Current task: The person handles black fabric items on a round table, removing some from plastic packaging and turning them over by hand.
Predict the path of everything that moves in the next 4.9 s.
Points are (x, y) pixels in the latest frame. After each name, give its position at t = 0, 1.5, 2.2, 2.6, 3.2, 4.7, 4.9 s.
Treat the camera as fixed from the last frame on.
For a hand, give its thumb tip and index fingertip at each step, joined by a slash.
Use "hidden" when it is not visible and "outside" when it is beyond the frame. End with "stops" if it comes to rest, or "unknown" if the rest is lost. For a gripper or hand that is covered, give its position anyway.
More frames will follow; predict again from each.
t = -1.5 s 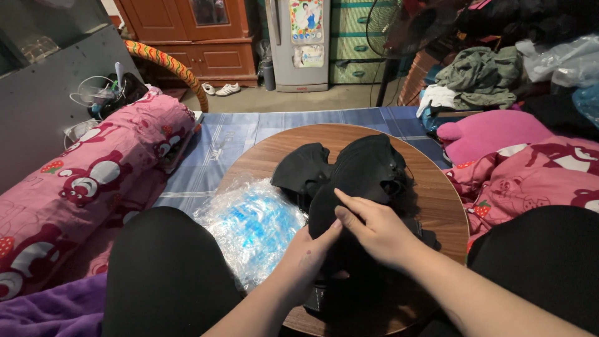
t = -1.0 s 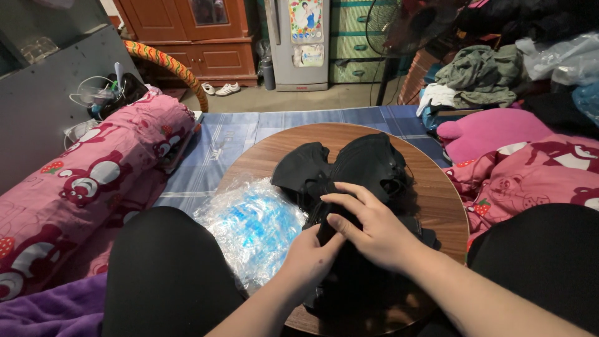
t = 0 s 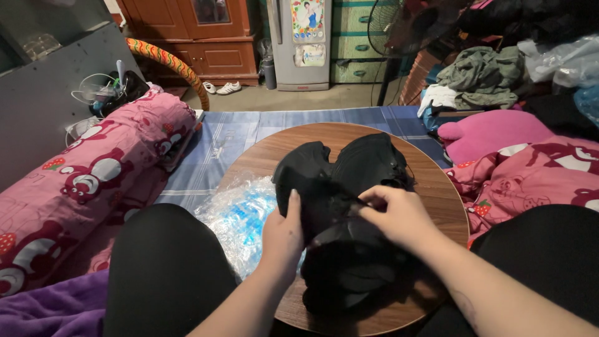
stack of black face masks: (314, 201) (311, 207) (325, 230) (330, 232) (336, 223) (321, 207) (314, 207)
black face mask: (360, 257) (370, 226) (347, 226) (345, 227) (344, 226) hidden hidden
left hand: (294, 191)/(309, 204) (296, 197)/(315, 209) (313, 194)/(351, 211) (345, 212)/(352, 225) (343, 216)/(349, 225) (297, 190)/(320, 213) (293, 190)/(316, 210)
right hand: (356, 209)/(358, 204) (364, 186)/(364, 193) (346, 201)/(351, 203) (344, 204)/(349, 205) (342, 205)/(343, 186) (361, 211)/(362, 205) (353, 210)/(358, 180)

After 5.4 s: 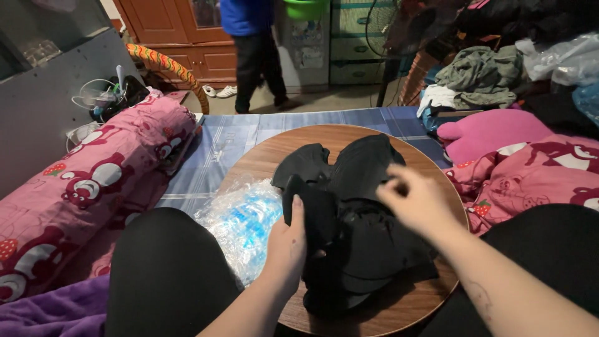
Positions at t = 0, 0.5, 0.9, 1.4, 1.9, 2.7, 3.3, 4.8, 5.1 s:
stack of black face masks: (312, 211) (305, 211) (305, 211) (291, 205) (313, 226) (319, 210) (328, 223) (334, 229) (327, 213)
black face mask: (376, 245) (376, 245) (368, 242) (368, 207) (335, 214) (328, 224) (330, 231) hidden hidden
left hand: (296, 196)/(318, 212) (284, 194)/(311, 211) (286, 194)/(310, 208) (270, 194)/(293, 205) (307, 199)/(334, 206) (328, 209)/(341, 219) (336, 214)/(344, 225) (343, 222)/(347, 247) (321, 204)/(329, 231)
right hand: (381, 188)/(386, 170) (354, 253)/(365, 224) (356, 233)/(374, 228) (382, 187)/(390, 199) (351, 192)/(354, 191) (344, 201)/(359, 199) (348, 202)/(349, 193) (330, 218)/(323, 204) (343, 224)/(343, 191)

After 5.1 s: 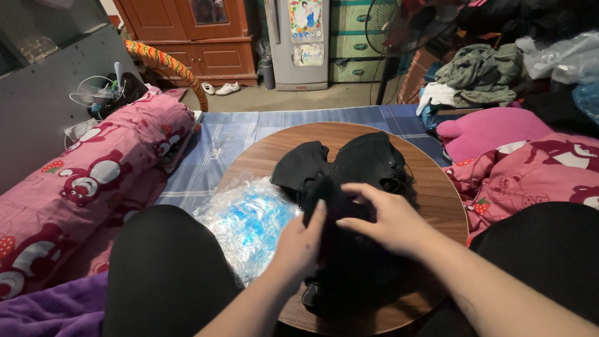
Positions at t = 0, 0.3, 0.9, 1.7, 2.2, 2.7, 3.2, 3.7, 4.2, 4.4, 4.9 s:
stack of black face masks: (328, 211) (311, 203) (291, 204) (301, 208) (303, 208) (314, 207) (325, 229) (332, 227) (334, 225) (332, 219) (319, 204)
black face mask: hidden (366, 257) (366, 257) (370, 238) (373, 220) (355, 211) (347, 227) (344, 225) (342, 227) hidden hidden
left hand: (322, 202)/(330, 228) (290, 190)/(309, 210) (272, 193)/(290, 199) (284, 194)/(303, 209) (285, 194)/(306, 211) (314, 193)/(332, 214) (306, 195)/(345, 202) (344, 215)/(352, 228) (341, 217)/(347, 225) (341, 214)/(343, 230) (309, 194)/(320, 207)
right hand: (343, 222)/(343, 189) (353, 213)/(357, 206) (366, 262)/(356, 233) (368, 203)/(378, 202) (383, 173)/(390, 191) (362, 181)/(369, 188) (345, 199)/(354, 201) (348, 195)/(351, 190) (347, 202)/(339, 196) (341, 215)/(338, 191) (360, 201)/(362, 201)

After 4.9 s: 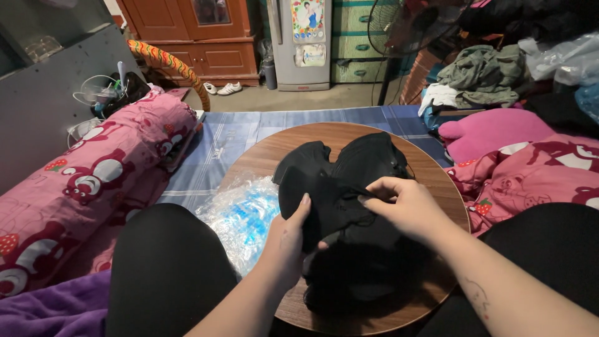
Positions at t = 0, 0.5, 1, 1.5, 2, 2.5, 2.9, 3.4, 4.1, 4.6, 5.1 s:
stack of black face masks: (320, 203) (312, 203) (305, 205) (314, 205) (324, 227) (333, 226) (336, 225) (336, 224) (289, 199) stops
black face mask: (372, 259) (372, 259) (378, 239) (353, 216) (346, 226) (344, 226) (344, 227) hidden hidden hidden hidden
left hand: (310, 194)/(321, 206) (304, 198)/(316, 208) (298, 199)/(309, 210) (330, 197)/(346, 224) (306, 196)/(348, 201) (344, 219)/(349, 231) (339, 213)/(348, 235) (343, 219)/(348, 236) (277, 190)/(290, 218) (276, 194)/(292, 210) (274, 195)/(290, 206)
right hand: (361, 201)/(363, 200) (376, 242)/(361, 208) (378, 208)/(382, 203) (360, 190)/(355, 188) (350, 200)/(351, 201) (351, 199)/(352, 186) (348, 210)/(343, 203) (343, 212)/(340, 213) (360, 247)/(358, 220) (384, 280)/(365, 255) (368, 264)/(364, 256)

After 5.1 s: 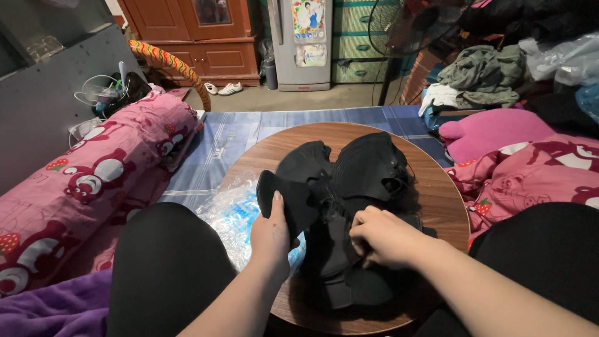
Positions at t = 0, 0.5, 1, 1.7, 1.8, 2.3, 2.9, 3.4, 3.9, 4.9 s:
stack of black face masks: (288, 201) (287, 201) (297, 206) (322, 221) (322, 225) (328, 223) (322, 206) (336, 218) (321, 203) (311, 209)
black face mask: (379, 257) (378, 230) (385, 226) (345, 218) (344, 220) (344, 222) (327, 206) hidden hidden hidden
black face mask: hidden hidden hidden hidden hidden hidden (366, 255) (366, 255) (366, 255) (377, 217)
left hand: (275, 194)/(290, 205) (273, 194)/(287, 215) (286, 195)/(300, 207) (305, 193)/(348, 204) (298, 194)/(344, 204) (335, 202)/(352, 218) (305, 190)/(328, 205) (332, 199)/(346, 220) (303, 187)/(326, 204) (299, 196)/(312, 208)
right hand: (368, 263)/(365, 255) (381, 210)/(390, 203) (392, 184)/(399, 186) (352, 192)/(355, 193) (351, 193)/(354, 195) (349, 195)/(352, 199) (362, 194)/(367, 190) (344, 214)/(355, 214) (353, 202)/(362, 205) (371, 188)/(380, 190)

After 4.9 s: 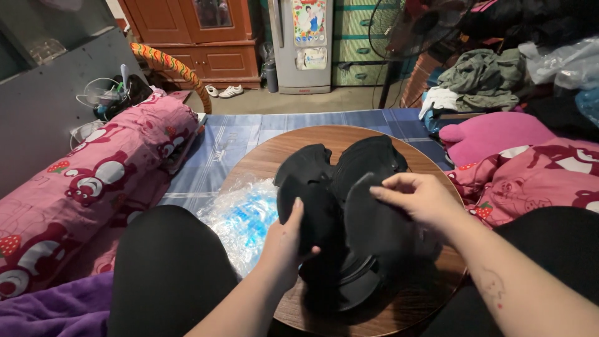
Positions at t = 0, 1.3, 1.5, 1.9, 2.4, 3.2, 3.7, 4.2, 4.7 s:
stack of black face masks: (311, 212) (336, 227) (336, 227) (336, 225) (321, 205) (345, 217) (344, 216) (345, 222) (362, 224)
black face mask: (377, 220) (344, 227) (344, 227) hidden hidden hidden hidden hidden hidden
clear plastic bag with blue print: (250, 225) (250, 225) (250, 225) (250, 225) (250, 225) (250, 225) (260, 222) (273, 225) (297, 216)
left hand: (299, 198)/(312, 210) (341, 216)/(344, 226) (340, 214)/(343, 223) (352, 231)/(342, 250) (319, 199)/(320, 218) (331, 246)/(316, 244) (271, 257)/(256, 252) (283, 249)/(278, 254) (322, 259)/(328, 254)
right hand: (371, 191)/(379, 193) (353, 207)/(345, 199) (352, 209)/(341, 200) (341, 216)/(355, 171) (370, 218)/(363, 206) (350, 203)/(346, 199) (348, 207)/(347, 206) (349, 207)/(349, 219) (365, 197)/(350, 204)

